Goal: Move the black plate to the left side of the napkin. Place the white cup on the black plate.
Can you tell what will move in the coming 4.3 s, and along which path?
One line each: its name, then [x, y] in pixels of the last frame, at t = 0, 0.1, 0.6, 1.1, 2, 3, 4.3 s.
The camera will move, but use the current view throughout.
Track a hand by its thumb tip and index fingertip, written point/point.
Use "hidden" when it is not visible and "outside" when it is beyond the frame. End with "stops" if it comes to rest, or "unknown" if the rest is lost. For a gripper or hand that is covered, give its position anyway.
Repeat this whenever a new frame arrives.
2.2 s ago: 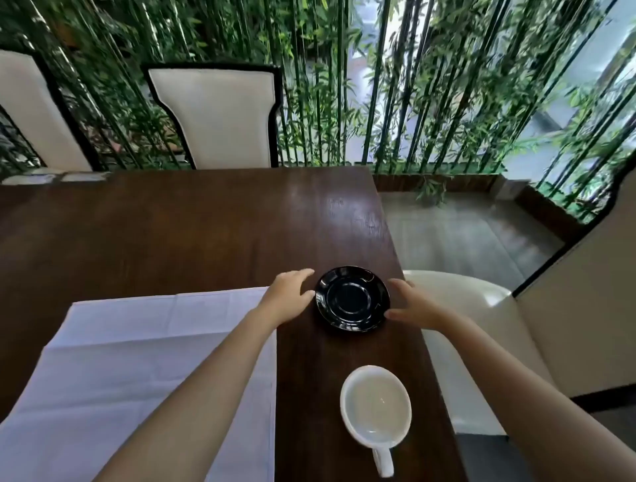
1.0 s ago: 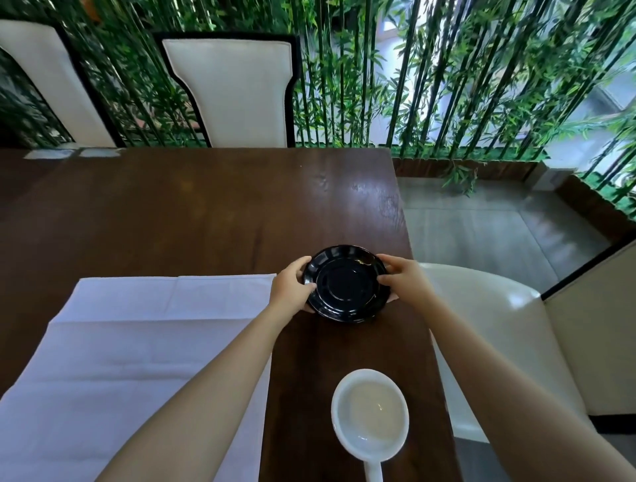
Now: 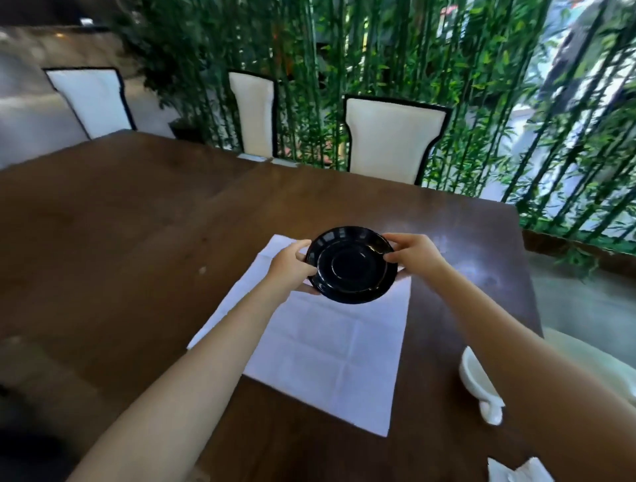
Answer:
black plate: [351, 264] [322, 279] [226, 375] [221, 405] [224, 398] [209, 381] [209, 381]
white cup: [478, 380] [478, 380] [478, 380] [478, 380] [478, 380] [478, 380] [487, 368]
left hand: [317, 274]/[317, 243] [286, 292]/[283, 261] [180, 404]/[181, 367] [171, 434]/[173, 394] [176, 414]/[169, 381] [360, 350]/[361, 335] [484, 392]/[495, 342]
right hand: [391, 262]/[374, 239] [362, 275]/[343, 252] [261, 362]/[247, 341] [254, 391]/[243, 368] [255, 380]/[257, 358] [423, 366]/[424, 360] [501, 398]/[503, 361]

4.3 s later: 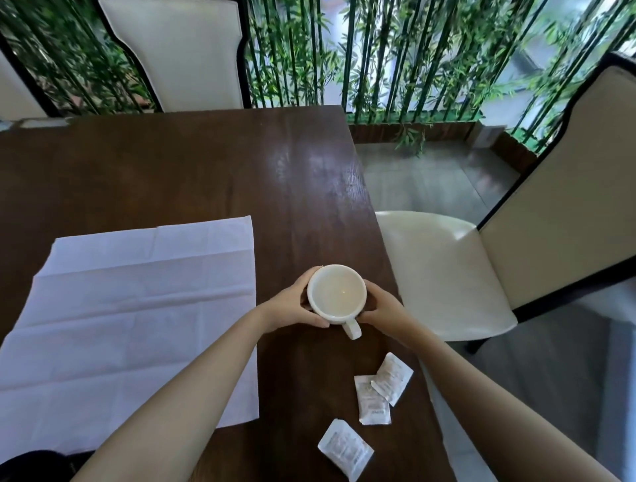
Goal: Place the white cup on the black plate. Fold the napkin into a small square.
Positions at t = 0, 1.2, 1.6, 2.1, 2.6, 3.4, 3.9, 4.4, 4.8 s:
white cup: [337, 294] [279, 254] [167, 267] outside outside outside outside outside outside
left hand: [334, 325]/[332, 270] [290, 287]/[259, 242] [166, 317]/[118, 256] outside outside outside outside outside [116, 426]/[117, 388]
right hand: [352, 317]/[348, 280] [305, 274]/[309, 293] [194, 294]/[205, 319] outside outside outside outside outside/[92, 476] [192, 424]/[205, 389]

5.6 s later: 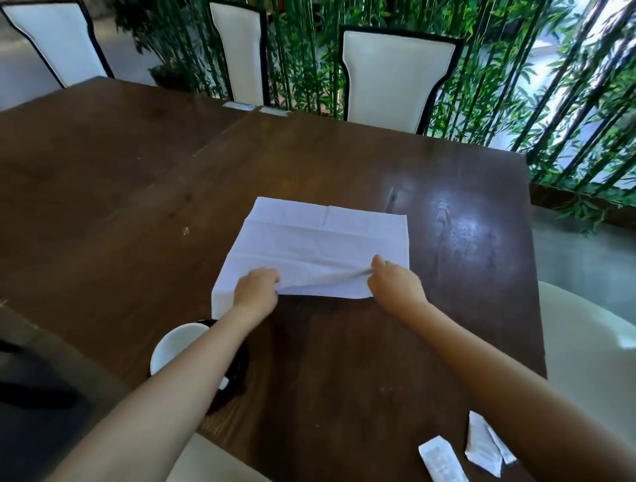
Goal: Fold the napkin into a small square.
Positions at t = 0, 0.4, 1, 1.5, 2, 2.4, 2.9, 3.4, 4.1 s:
white cloth napkin: [320, 253] [351, 241] [350, 230] [339, 242] stops
left hand: [264, 289]/[273, 292] [272, 228]/[268, 237] [270, 198]/[279, 206] [276, 209]/[284, 213] [281, 221]/[280, 217] [278, 218]/[274, 218] [276, 204]/[274, 205] [274, 207]/[273, 205] [263, 208]/[262, 205]
right hand: [384, 276]/[379, 268] [435, 239]/[432, 237] [434, 192]/[433, 194] [411, 204]/[413, 209] [414, 208]/[416, 215] [414, 210]/[415, 216] [418, 208]/[421, 213] [420, 209]/[423, 217] [418, 216]/[421, 208]

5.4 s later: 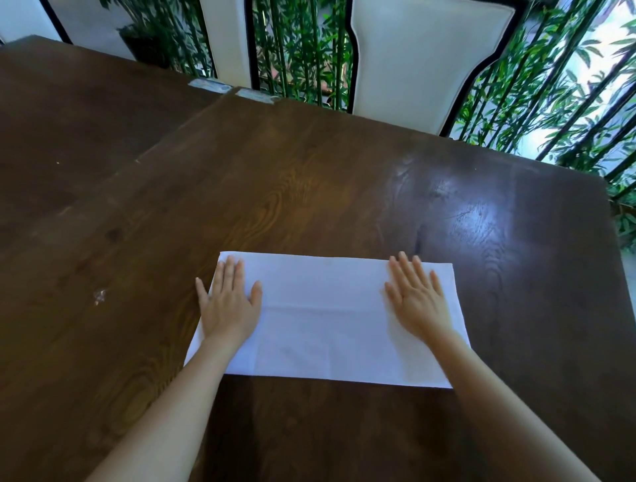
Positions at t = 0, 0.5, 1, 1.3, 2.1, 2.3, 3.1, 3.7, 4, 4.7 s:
white cloth napkin: [328, 316] [334, 316] [331, 318] [330, 321] [347, 337] [362, 346] [425, 364] [396, 348] stops
left hand: [254, 282]/[234, 258] [310, 322]/[299, 290] [260, 338]/[229, 309] [243, 363]/[233, 323] [241, 378]/[246, 374] [219, 353]/[221, 371] [281, 265]/[284, 269] [265, 327]/[272, 331] [264, 350]/[271, 351] [310, 302]/[313, 274]
right hand: [390, 282]/[396, 256] [324, 336]/[322, 302] [398, 350]/[406, 313] [416, 375]/[410, 334] [450, 395]/[437, 385] [462, 375]/[454, 363] [584, 325]/[592, 334] [527, 363]/[515, 357] [522, 386]/[510, 384] [427, 321]/[432, 292]

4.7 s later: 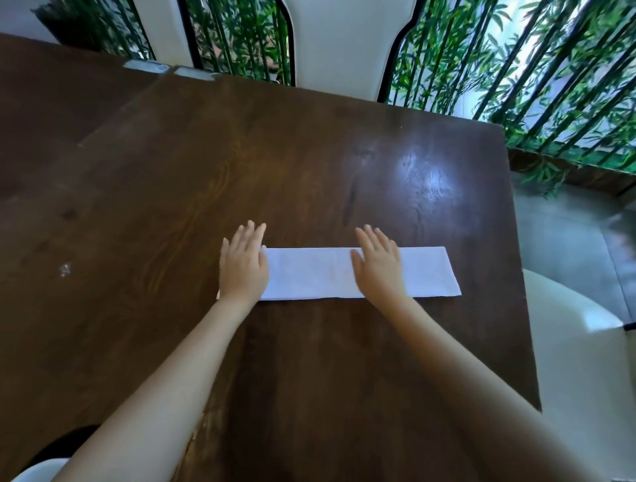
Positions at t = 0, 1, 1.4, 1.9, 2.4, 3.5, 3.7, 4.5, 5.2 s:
white cloth napkin: [336, 272] [339, 275] [337, 275] [337, 274] [307, 274] [283, 274] [281, 274] [277, 274] [286, 274]
left hand: [259, 247]/[260, 224] [277, 268]/[250, 244] [276, 268]/[250, 244] [275, 268]/[249, 244] [274, 267]/[249, 243] [191, 254]/[208, 246] [200, 256]/[209, 246] [206, 258]/[207, 244] [235, 278]/[237, 252]
right hand: [355, 249]/[360, 227] [404, 265]/[413, 242] [436, 273]/[455, 260] [446, 272]/[444, 274] [347, 215]/[351, 227] [231, 262]/[237, 269] [233, 267]/[231, 273] [226, 288]/[223, 285] [269, 268]/[273, 244]

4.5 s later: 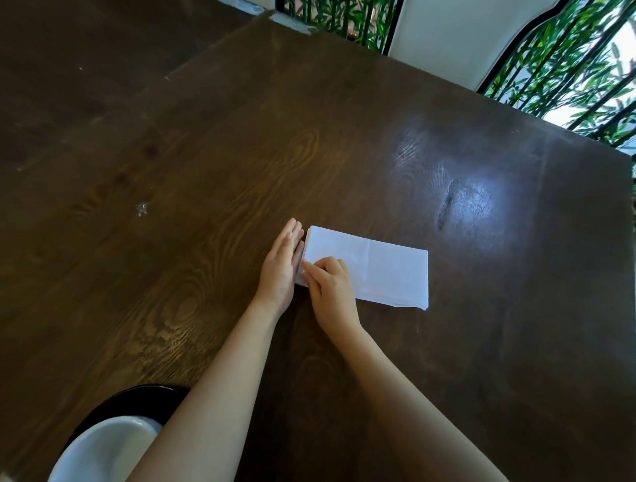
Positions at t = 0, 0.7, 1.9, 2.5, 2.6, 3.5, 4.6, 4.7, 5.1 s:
white cloth napkin: [366, 268] [370, 269] [367, 268] [368, 269] [368, 268] [368, 268] [340, 266] [331, 254] [336, 257]
left hand: [294, 233]/[293, 217] [313, 260]/[320, 232] [307, 260]/[318, 233] [306, 260]/[318, 232] [306, 260]/[318, 232] [307, 259]/[319, 231] [326, 213]/[346, 225] [322, 213]/[335, 229] [311, 246]/[306, 226]
right hand: [308, 270]/[303, 265] [356, 259]/[364, 233] [410, 302]/[424, 283] [429, 305]/[425, 295] [430, 303]/[425, 295] [422, 282]/[424, 286] [341, 231]/[345, 237] [336, 231]/[335, 245] [345, 274]/[363, 239]

